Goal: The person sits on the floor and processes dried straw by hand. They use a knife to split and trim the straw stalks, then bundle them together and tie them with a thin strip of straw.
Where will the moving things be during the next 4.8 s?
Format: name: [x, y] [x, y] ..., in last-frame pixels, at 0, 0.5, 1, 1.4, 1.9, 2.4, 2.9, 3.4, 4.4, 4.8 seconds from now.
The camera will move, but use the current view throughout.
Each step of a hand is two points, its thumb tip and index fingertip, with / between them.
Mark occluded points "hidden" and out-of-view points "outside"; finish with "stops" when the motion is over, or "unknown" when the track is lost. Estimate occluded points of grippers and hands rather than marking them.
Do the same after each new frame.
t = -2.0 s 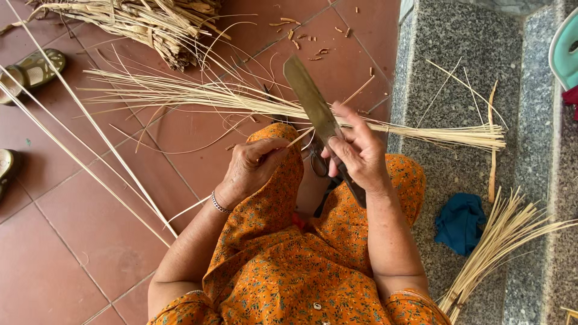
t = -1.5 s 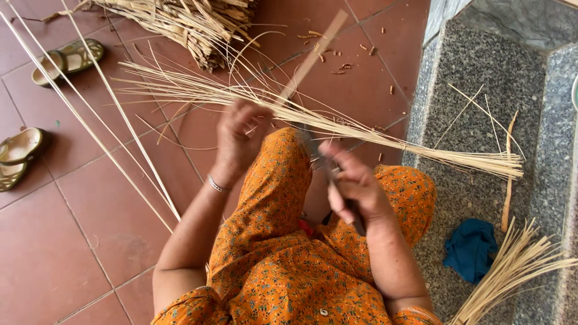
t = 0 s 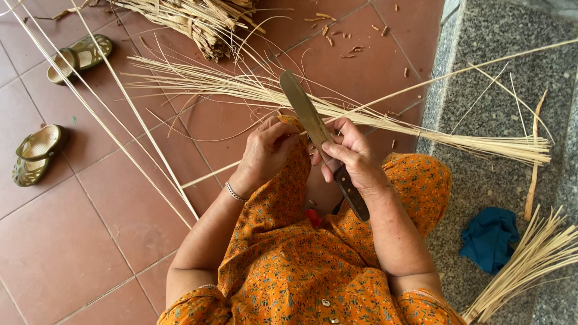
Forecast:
knife with dark wooden handle: [324, 144] [336, 134] [335, 134] [346, 135] [370, 124] [350, 135] [319, 149] [363, 126] [388, 131] [379, 132]
thin pale straw strip: [352, 111] [349, 117] [317, 135] [284, 161] [244, 176] [262, 150] [309, 147] [278, 158] [118, 115] [199, 145]
left hand: [295, 137]/[295, 131] [270, 163]/[269, 160] [265, 166]/[268, 156] [272, 169]/[274, 168] [236, 181]/[240, 178] [253, 158]/[259, 153] [279, 162]/[283, 157] [242, 175]/[246, 169] [95, 114]/[104, 115] [141, 150]/[146, 152]
right hand: [326, 144]/[322, 130] [342, 136]/[341, 125] [336, 139]/[336, 129] [347, 135]/[348, 128] [376, 127]/[378, 115] [360, 144]/[355, 119] [327, 152]/[322, 143] [368, 131]/[367, 119] [399, 129]/[374, 95] [401, 121]/[363, 96]

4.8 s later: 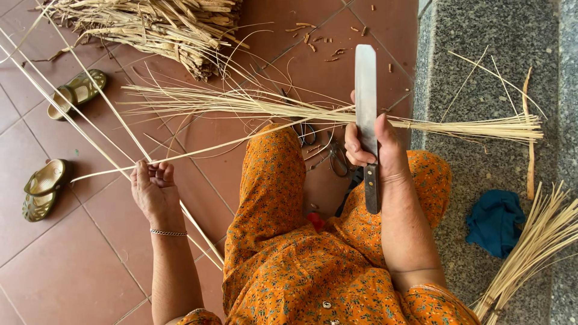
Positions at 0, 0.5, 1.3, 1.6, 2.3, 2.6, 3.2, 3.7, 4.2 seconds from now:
knife with dark wooden handle: [368, 129] [338, 142] [340, 165] [342, 166] [344, 168] [343, 169] [341, 172] [344, 172] [336, 172]
thin pale straw strip: [194, 153] [242, 155] [215, 155] [212, 153] [212, 150] [211, 151] [213, 151] [226, 154] [243, 162]
left hand: [137, 163]/[142, 164] [246, 150]/[237, 140] [311, 142]/[311, 141] [312, 145]/[312, 145] [313, 153]/[313, 143] [311, 154]/[312, 145] [313, 157]/[311, 150] [315, 167]/[315, 152] [318, 167]/[322, 157]
right hand: [388, 118]/[350, 94] [349, 133]/[315, 125] [356, 157]/[322, 135] [361, 162]/[321, 140] [366, 167]/[324, 146] [366, 171]/[323, 149] [359, 175]/[327, 159] [364, 178]/[337, 154] [354, 175]/[327, 154]

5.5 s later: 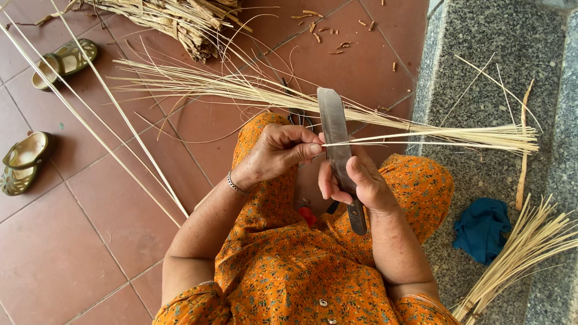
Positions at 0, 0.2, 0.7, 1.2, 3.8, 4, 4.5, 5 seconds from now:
knife with dark wooden handle: [340, 160] [357, 155] [341, 159] [336, 161] [342, 147] [352, 131] [329, 153] [356, 138]
thin pale straw strip: [321, 145] [335, 140] [369, 136] [395, 129] [281, 23] [312, 93] [360, 111] [335, 127]
left hand: [317, 149]/[321, 147] [311, 151]/[317, 144] [310, 150]/[316, 143] [312, 146]/[315, 145] [276, 54]/[277, 53] [293, 109]/[296, 114] [302, 136]/[305, 133] [276, 153]/[276, 150]
right hand: [356, 158]/[323, 135] [374, 154]/[334, 131] [358, 154]/[322, 135] [350, 154]/[318, 136] [342, 133]/[324, 124] [353, 127]/[344, 119] [328, 146]/[317, 127] [360, 132]/[348, 121]

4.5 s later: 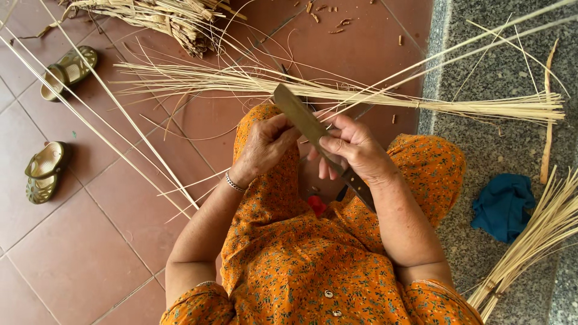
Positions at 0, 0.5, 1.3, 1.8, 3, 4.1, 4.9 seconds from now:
knife with dark wooden handle: [325, 146] [354, 129] [441, 97] [324, 152] [419, 106] [337, 134] [333, 130]
thin pale straw strip: [357, 99] [331, 117] [246, 125] [316, 120] [272, 142] [282, 120] [251, 94]
left hand: [298, 129]/[301, 126] [272, 148]/[272, 145] [218, 142]/[219, 140] [288, 137]/[294, 133] [221, 164]/[225, 158] [258, 135]/[261, 133] [254, 93]/[267, 92]
right hand: [324, 139]/[312, 119] [357, 123]/[344, 111] [458, 86]/[458, 63] [326, 145]/[313, 119] [428, 99]/[426, 70] [343, 126]/[329, 94] [336, 120]/[327, 91]

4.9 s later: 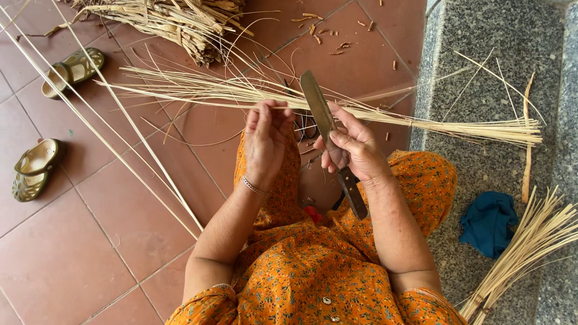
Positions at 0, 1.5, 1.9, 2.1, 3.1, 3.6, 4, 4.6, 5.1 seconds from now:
knife with dark wooden handle: [332, 143] [336, 145] [322, 150] [330, 146] [416, 99] [405, 108] [413, 110] [436, 135] [491, 153]
thin pale straw strip: [257, 107] [339, 95] [337, 109] [342, 112] [196, 158] [92, 224] [118, 208] [129, 190] [129, 190]
left hand: [260, 106]/[272, 105] [297, 136]/[301, 134] [297, 143]/[302, 140] [286, 147]/[291, 145] [187, 168]/[190, 164] [126, 241]/[125, 240] [149, 224]/[137, 224] [248, 103]/[242, 98] [258, 71]/[257, 76]
right hand: [336, 133]/[327, 107] [335, 141]/[331, 113] [323, 149]/[314, 133] [333, 143]/[323, 126] [424, 109]/[428, 86] [414, 90]/[410, 94] [418, 94]/[413, 86] [445, 128]/[451, 113] [503, 159]/[505, 148]

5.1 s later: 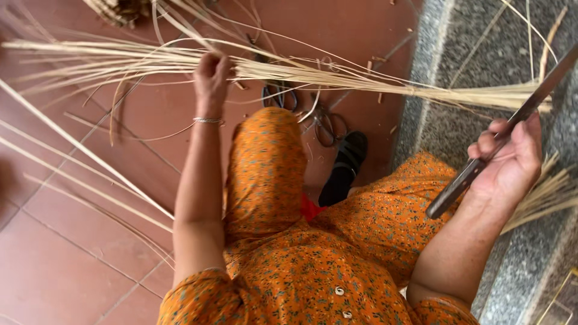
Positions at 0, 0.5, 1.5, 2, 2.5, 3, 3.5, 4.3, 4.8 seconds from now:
knife with dark wooden handle: [510, 125] outside [454, 140] [457, 147] [461, 155] stops
long tied bundle of split straw: [298, 75] [295, 78] [347, 83] [370, 98] [367, 94] [354, 84] [360, 85] [354, 86] [351, 88]
left hand: [229, 54]/[229, 60] [313, 88]/[315, 59] [370, 85]/[367, 81] [390, 117]/[392, 92] [374, 108]/[399, 98] [354, 94]/[360, 91] [364, 92]/[369, 84] [373, 136]/[385, 123] [358, 97]/[349, 97]
right hand: [524, 130]/[526, 116] outside [453, 140]/[473, 134] [472, 103]/[468, 100] [405, 91]/[406, 93] [391, 78]/[389, 81] [426, 76]/[416, 80] [407, 91]/[421, 79] [407, 84]/[415, 75]

